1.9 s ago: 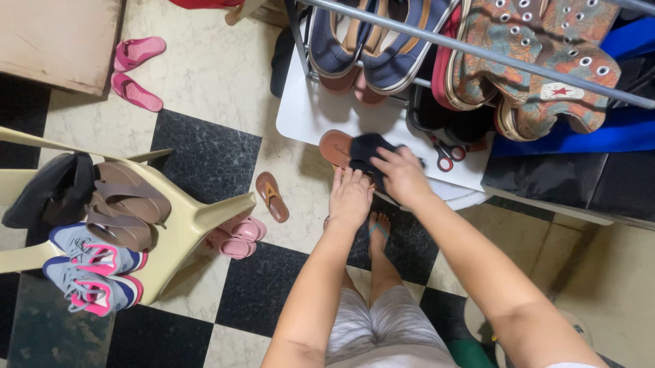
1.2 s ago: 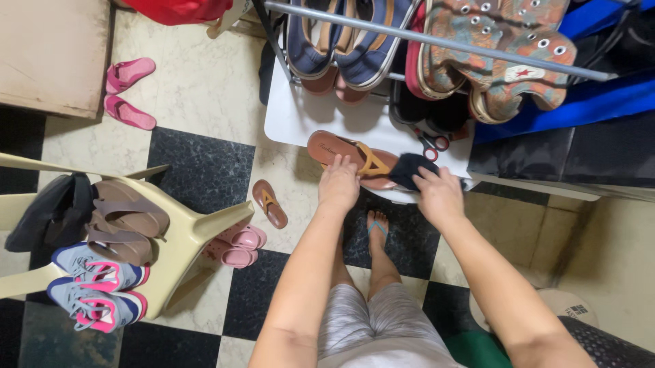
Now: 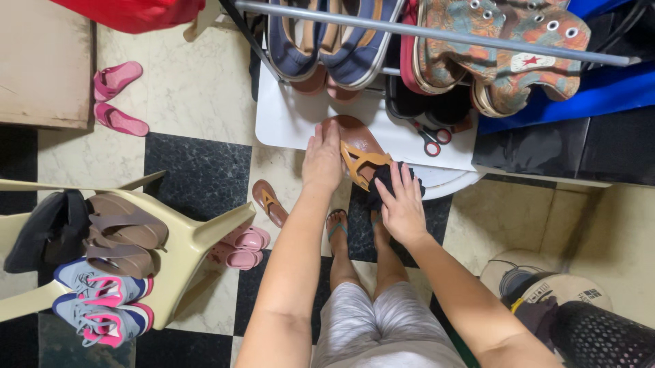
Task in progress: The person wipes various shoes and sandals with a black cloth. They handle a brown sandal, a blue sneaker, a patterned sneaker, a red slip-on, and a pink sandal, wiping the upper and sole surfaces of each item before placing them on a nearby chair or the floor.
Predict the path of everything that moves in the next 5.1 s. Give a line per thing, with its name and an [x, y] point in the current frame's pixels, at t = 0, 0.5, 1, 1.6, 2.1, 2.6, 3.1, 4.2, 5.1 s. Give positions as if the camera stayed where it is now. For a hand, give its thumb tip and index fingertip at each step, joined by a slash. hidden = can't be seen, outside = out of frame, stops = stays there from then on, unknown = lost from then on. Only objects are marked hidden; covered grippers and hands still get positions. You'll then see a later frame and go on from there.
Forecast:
brown sandal with tan straps: [360, 154] [357, 152] [357, 151] [359, 152] [376, 141] [361, 153] [353, 160] [259, 288] [251, 300]
black cloth: [394, 182] [389, 177] [400, 184] [399, 189] [357, 148] [411, 171] [427, 181] [305, 273] [336, 309]
left hand: [336, 157]/[331, 120] [337, 161]/[325, 119] [336, 158]/[323, 114] [334, 156]/[322, 114] [326, 145]/[320, 109] [323, 133]/[316, 118] [326, 149]/[331, 143] [192, 328]/[258, 314] [187, 332]/[188, 281]
right hand: [385, 203]/[376, 180] [384, 190]/[374, 168] [399, 207]/[388, 186] [403, 208]/[394, 181] [343, 159]/[333, 130] [430, 188]/[422, 165] [438, 190]/[442, 161] [343, 276]/[312, 276] [351, 303]/[300, 260]

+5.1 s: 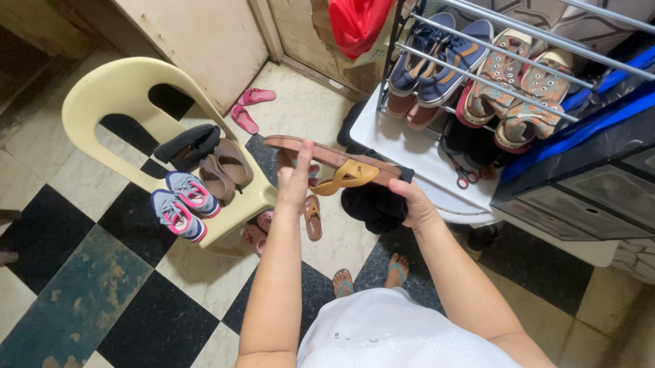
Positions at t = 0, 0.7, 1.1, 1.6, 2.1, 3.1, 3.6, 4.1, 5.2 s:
brown sandal with tan straps: [336, 164] [323, 155] [297, 149] [320, 142] [308, 144] [317, 143] [314, 140] [317, 137] [333, 152]
black cloth: [376, 202] [361, 216] [398, 189] [342, 140] [333, 161] [336, 157] [365, 138] [339, 143] [347, 166]
left hand: [307, 146]/[304, 145] [356, 182]/[337, 164] [329, 177]/[299, 162] [347, 185]/[325, 165] [333, 179]/[319, 164] [335, 182]/[324, 167] [332, 175]/[315, 159] [338, 178]/[316, 160] [340, 187]/[336, 171]
right hand: [395, 184]/[368, 166] [368, 187]/[356, 178] [402, 181]/[399, 173] [346, 158]/[341, 142] [351, 187]/[334, 167] [357, 186]/[342, 175] [382, 140]/[370, 126] [348, 151]/[335, 129] [366, 183]/[351, 179]

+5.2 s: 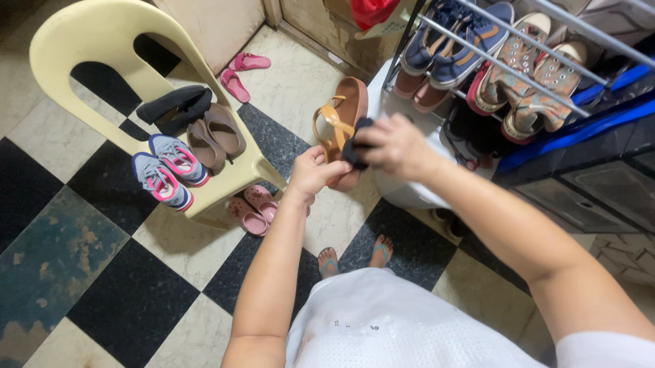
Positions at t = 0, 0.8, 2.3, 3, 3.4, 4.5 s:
brown sandal with tan straps: [342, 128] [335, 118] [341, 122] [321, 107] [314, 107] [285, 101]
black cloth: [358, 144] [358, 142] [360, 114] [358, 129] [351, 133] [345, 123]
left hand: [347, 165]/[342, 149] [345, 158]/[337, 140] [352, 164]/[340, 142] [343, 148]/[326, 131] [340, 147]/[320, 128] [309, 122]/[312, 118]
right hand: [377, 163]/[361, 158] [375, 166]/[350, 152] [371, 126]/[355, 112] [359, 145]/[348, 128] [355, 155]/[342, 137] [336, 162]/[326, 135]

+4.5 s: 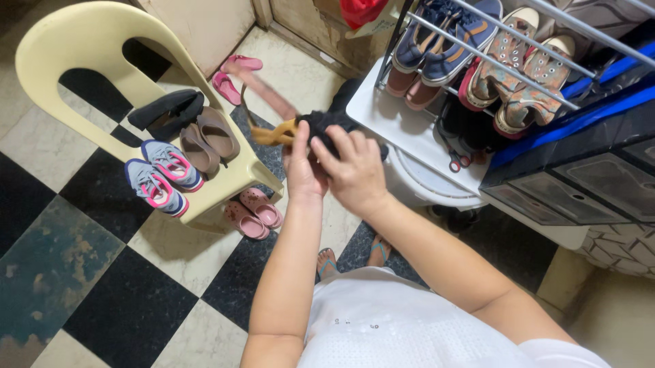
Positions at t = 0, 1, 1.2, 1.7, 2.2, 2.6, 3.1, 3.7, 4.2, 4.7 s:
brown sandal with tan straps: [274, 107] [308, 139] [315, 137] [313, 119] [287, 107] [310, 134] [335, 168] [296, 132] [282, 143] [287, 185]
black cloth: [333, 129] [351, 188] [357, 178] [346, 179] [337, 186] [345, 110] [350, 109] [331, 153] [313, 158] [317, 220]
left hand: [298, 128]/[302, 124] [287, 148]/[312, 138] [292, 149]/[317, 140] [298, 134]/[325, 125] [320, 138]/[277, 135] [323, 166]/[292, 147] [324, 203]/[306, 168] [270, 157]/[301, 149] [263, 167]/[286, 156] [270, 199]/[291, 190]
right hand: [325, 167]/[314, 141] [345, 164]/[337, 152] [351, 153]/[340, 143] [357, 152]/[348, 141] [346, 161]/[335, 157] [340, 136]/[348, 109] [370, 100]/[361, 89] [335, 121]/[329, 109] [316, 144]/[311, 134] [319, 213]/[316, 208]

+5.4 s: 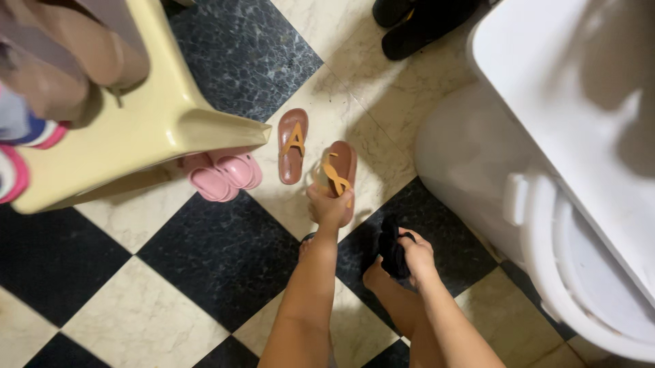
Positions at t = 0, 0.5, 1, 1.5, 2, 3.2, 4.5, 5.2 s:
brown sandal with tan straps: [339, 178] [349, 154] stops
black cloth: [394, 248] [403, 241] outside outside outside hidden hidden outside
left hand: [352, 191]/[314, 185] [360, 187]/[324, 174] outside/[503, 321] unknown
right hand: [400, 238]/[396, 230] [411, 234]/[414, 223] outside/[543, 317] outside unknown

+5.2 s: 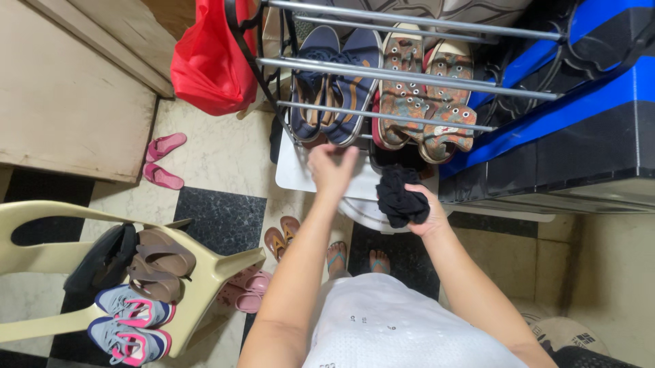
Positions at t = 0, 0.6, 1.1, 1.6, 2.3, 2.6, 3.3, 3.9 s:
black cloth: [401, 197] [428, 204] [379, 200] [352, 223] [295, 334] [326, 236] [268, 278] [325, 239]
blue sneaker with tan stripe: [351, 87] [341, 143] [343, 182] [320, 242] [283, 298] [262, 349] outside outside
left hand: [354, 151]/[332, 148] [314, 164]/[310, 158] [329, 195]/[320, 186] [299, 266]/[291, 253] [269, 308]/[266, 293] [249, 350]/[241, 333] outside outside
right hand: [409, 186]/[390, 179] [439, 184]/[418, 180] [380, 214]/[371, 186] [363, 229]/[338, 223] [325, 334]/[306, 343] [332, 240]/[317, 238] [302, 288]/[276, 288] [316, 234]/[306, 223]

